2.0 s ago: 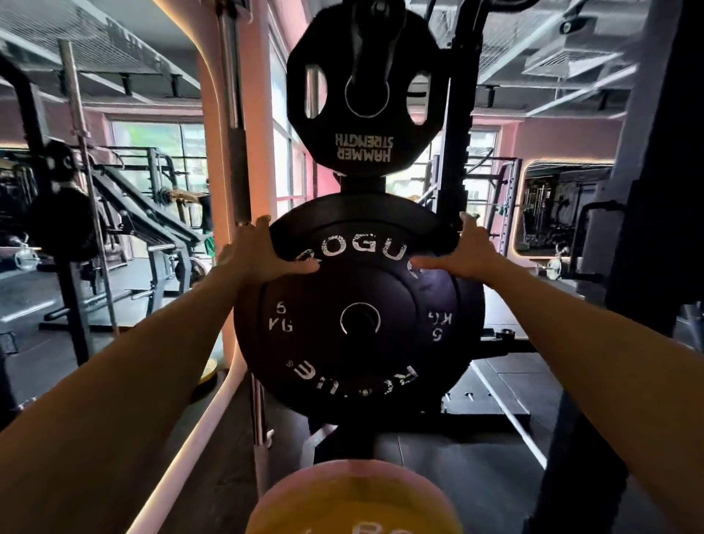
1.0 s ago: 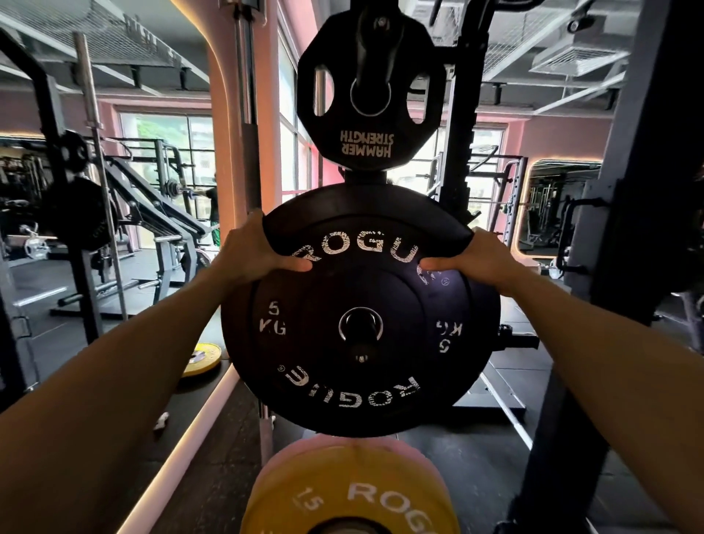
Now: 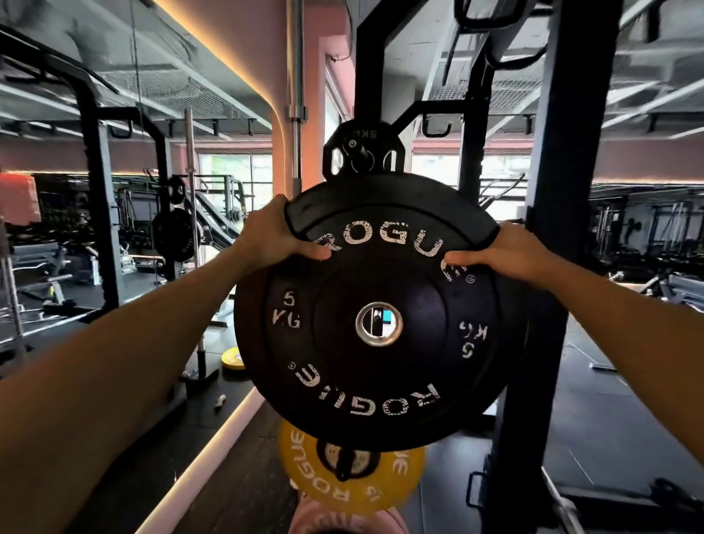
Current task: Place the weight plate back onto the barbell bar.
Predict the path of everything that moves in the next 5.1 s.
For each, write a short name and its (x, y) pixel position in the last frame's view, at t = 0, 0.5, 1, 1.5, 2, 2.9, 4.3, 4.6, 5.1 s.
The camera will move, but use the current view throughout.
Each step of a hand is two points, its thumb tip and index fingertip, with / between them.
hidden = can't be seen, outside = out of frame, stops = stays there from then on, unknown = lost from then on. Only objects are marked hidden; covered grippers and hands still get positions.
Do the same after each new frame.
black Rogue 5 kg weight plate: (378, 320) (510, 379) outside outside outside outside outside (567, 527) (553, 504)
left hand: (332, 254)/(297, 219) (482, 297)/(417, 232) outside/(698, 274) outside outside outside outside/(555, 523) (566, 525)/(537, 492) (548, 493)/(521, 462)
right hand: (450, 262)/(462, 247) outside/(686, 280) outside outside outside outside outside (632, 533)/(636, 512) (608, 501)/(613, 487)

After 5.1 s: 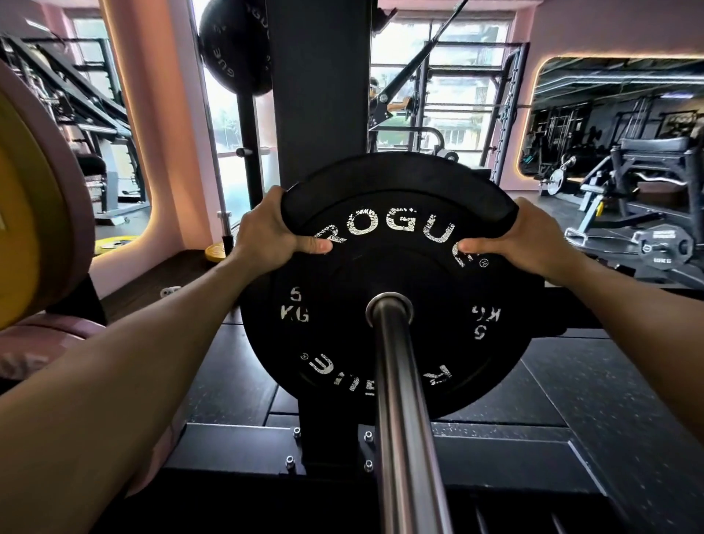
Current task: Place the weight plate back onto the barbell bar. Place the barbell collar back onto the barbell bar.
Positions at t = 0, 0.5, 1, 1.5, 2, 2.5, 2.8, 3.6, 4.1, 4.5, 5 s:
black barbell collar: hidden hidden (609, 249) (594, 267) (620, 262) (680, 253) outside hidden hidden outside (398, 348)
left hand: (334, 245)/(296, 200) (344, 226)/(303, 172) (523, 132)/(495, 131) (590, 260)/(579, 249) (591, 273)/(590, 264) (609, 267)/(616, 248) (576, 309)/(579, 236) unknown
right hand: (456, 248)/(474, 231) (470, 234)/(511, 208) (597, 177)/(611, 174) (618, 266)/(621, 262) (641, 272)/(636, 267) (702, 254)/(692, 249) outside/(671, 240) unknown

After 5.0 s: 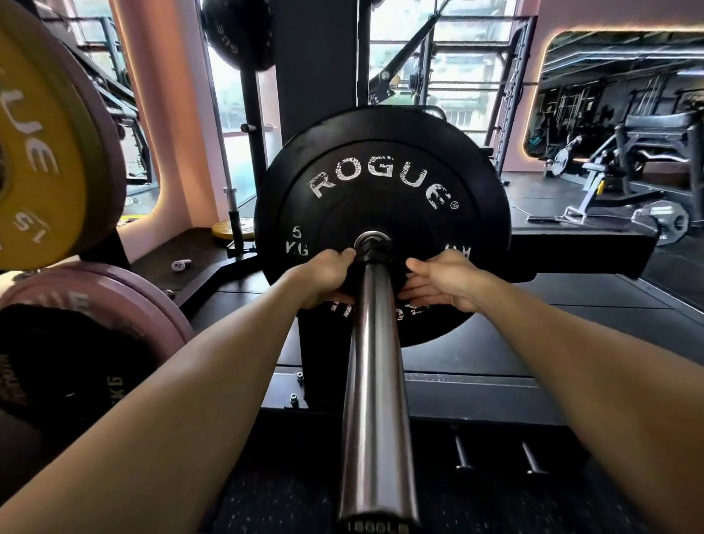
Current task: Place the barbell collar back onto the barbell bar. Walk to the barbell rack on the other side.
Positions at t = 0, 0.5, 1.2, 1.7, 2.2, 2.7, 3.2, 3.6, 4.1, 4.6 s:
black barbell collar: (375, 262) (376, 248) (376, 242) (373, 240) (367, 245) (381, 244) (379, 245) (379, 244) (381, 252) (381, 252)
left hand: (352, 249)/(362, 269) (356, 234)/(363, 250) (352, 241)/(362, 252) (354, 241)/(363, 254) (352, 242)/(361, 253) (369, 209)/(378, 250) (369, 222)/(378, 250) (367, 219)/(366, 252) (346, 291)/(346, 309) outside
right hand: (406, 263)/(403, 282) (405, 250)/(402, 267) (401, 238)/(413, 243) (381, 206)/(392, 224) (361, 216)/(371, 233) (405, 249)/(399, 259) (397, 253)/(396, 259) (399, 252)/(395, 261) (425, 305)/(416, 305) outside

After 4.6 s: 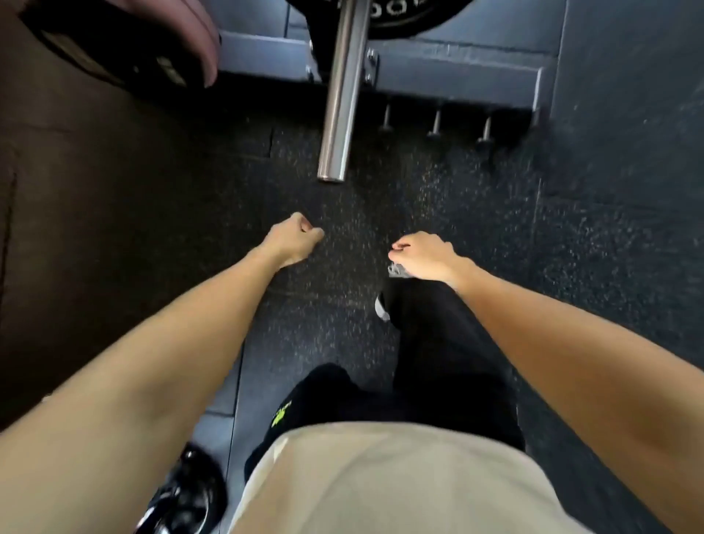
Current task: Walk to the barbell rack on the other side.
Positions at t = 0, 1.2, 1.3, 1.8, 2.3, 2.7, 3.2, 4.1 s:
left hand: (322, 230)/(310, 233) (527, 315)/(499, 287) (577, 320)/(544, 291) outside outside outside outside outside
right hand: (391, 253)/(392, 256) (599, 405)/(588, 393) (641, 415)/(627, 404) outside outside outside outside outside

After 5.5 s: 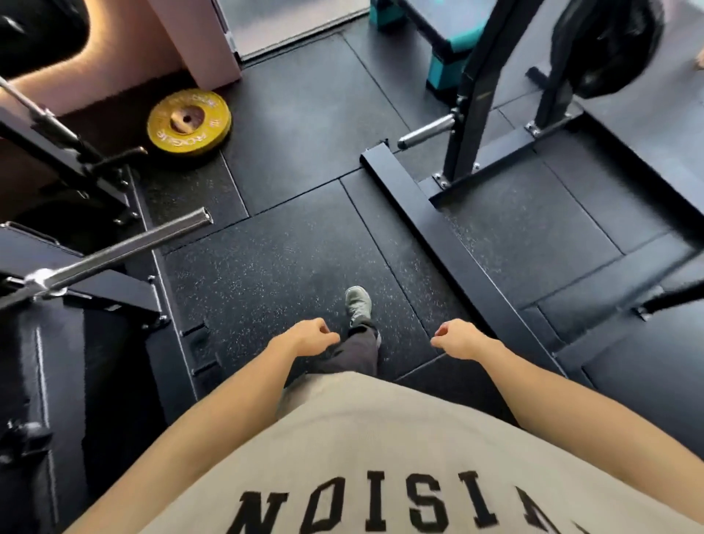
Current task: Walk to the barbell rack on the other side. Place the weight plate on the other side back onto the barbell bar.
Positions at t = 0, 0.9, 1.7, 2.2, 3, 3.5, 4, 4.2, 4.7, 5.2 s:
left hand: (338, 330)/(326, 332) (276, 66)/(271, 81) (185, 1)/(181, 15) (148, 4)/(151, 20) outside outside outside outside outside outside
right hand: (431, 335)/(435, 337) (354, 72)/(363, 80) outside/(269, 1) outside outside outside outside outside outside outside

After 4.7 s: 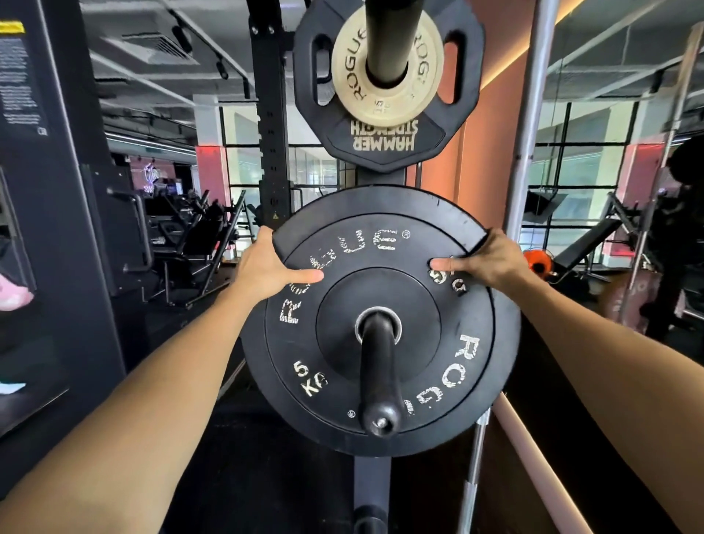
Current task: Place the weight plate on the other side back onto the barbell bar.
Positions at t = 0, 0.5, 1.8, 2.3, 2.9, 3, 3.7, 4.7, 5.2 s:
black Rogue 5 kg weight plate: (378, 323) (379, 327) outside outside outside outside outside outside outside

